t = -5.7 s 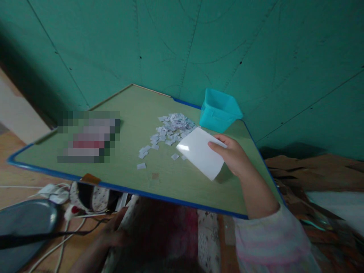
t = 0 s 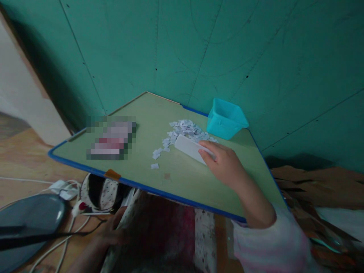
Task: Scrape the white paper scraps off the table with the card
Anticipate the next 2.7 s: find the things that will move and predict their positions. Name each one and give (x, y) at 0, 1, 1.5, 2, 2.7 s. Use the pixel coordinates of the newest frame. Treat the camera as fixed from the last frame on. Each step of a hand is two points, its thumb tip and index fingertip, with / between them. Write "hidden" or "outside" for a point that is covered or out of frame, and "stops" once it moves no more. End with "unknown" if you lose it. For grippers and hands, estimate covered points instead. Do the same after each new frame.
white plastic card: (192, 149) (194, 162) (178, 187) (169, 190) (162, 227)
right hand: (202, 151)/(196, 144) (208, 172)/(200, 165) (204, 201)/(189, 196) (193, 207)/(179, 202) (193, 248)/(177, 238)

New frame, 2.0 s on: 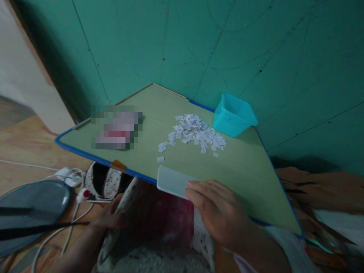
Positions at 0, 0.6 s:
white plastic card: (175, 184) (169, 220)
right hand: (199, 202)/(185, 197) (200, 242)/(184, 231)

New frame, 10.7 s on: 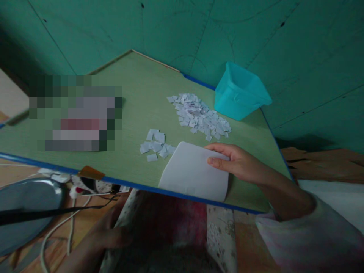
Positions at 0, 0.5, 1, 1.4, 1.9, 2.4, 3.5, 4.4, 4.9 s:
white plastic card: (195, 171) (184, 201) (210, 155) (209, 150) (227, 150) (226, 167) (223, 161) (222, 185) (225, 170)
right hand: (206, 161)/(198, 157) (207, 199)/(196, 194) (226, 161)/(220, 150) (222, 149)/(219, 140) (239, 149)/(235, 141) (240, 164)/(234, 157) (233, 150)/(228, 146) (236, 177)/(226, 169) (237, 162)/(231, 154)

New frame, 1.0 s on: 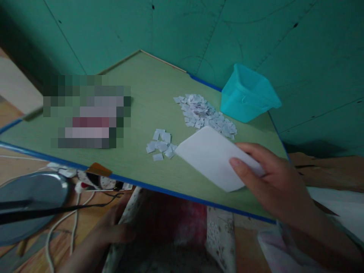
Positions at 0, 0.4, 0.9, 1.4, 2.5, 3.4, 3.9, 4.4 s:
white plastic card: (216, 158) (215, 152) (234, 153) (232, 170) (229, 165) (228, 189) (231, 173) (226, 164)
right hand: (233, 164)/(227, 153) (229, 152)/(225, 142) (246, 153)/(242, 144) (247, 168)/(241, 160) (240, 153)/(234, 149) (243, 181)/(232, 172) (244, 166)/(237, 157) (240, 159)/(233, 151)

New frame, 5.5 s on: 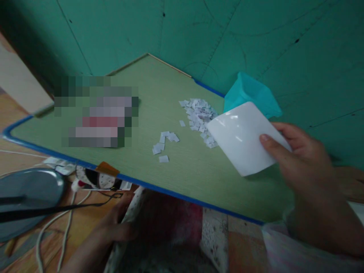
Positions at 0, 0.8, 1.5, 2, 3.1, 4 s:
white plastic card: (247, 138) (211, 134) (207, 149) (185, 146) (207, 168) (194, 136)
right hand: (260, 136)/(257, 129) (221, 131)/(218, 122) (221, 146)/(213, 137) (208, 156)/(196, 152) (236, 178)/(218, 175) (214, 148)/(206, 138)

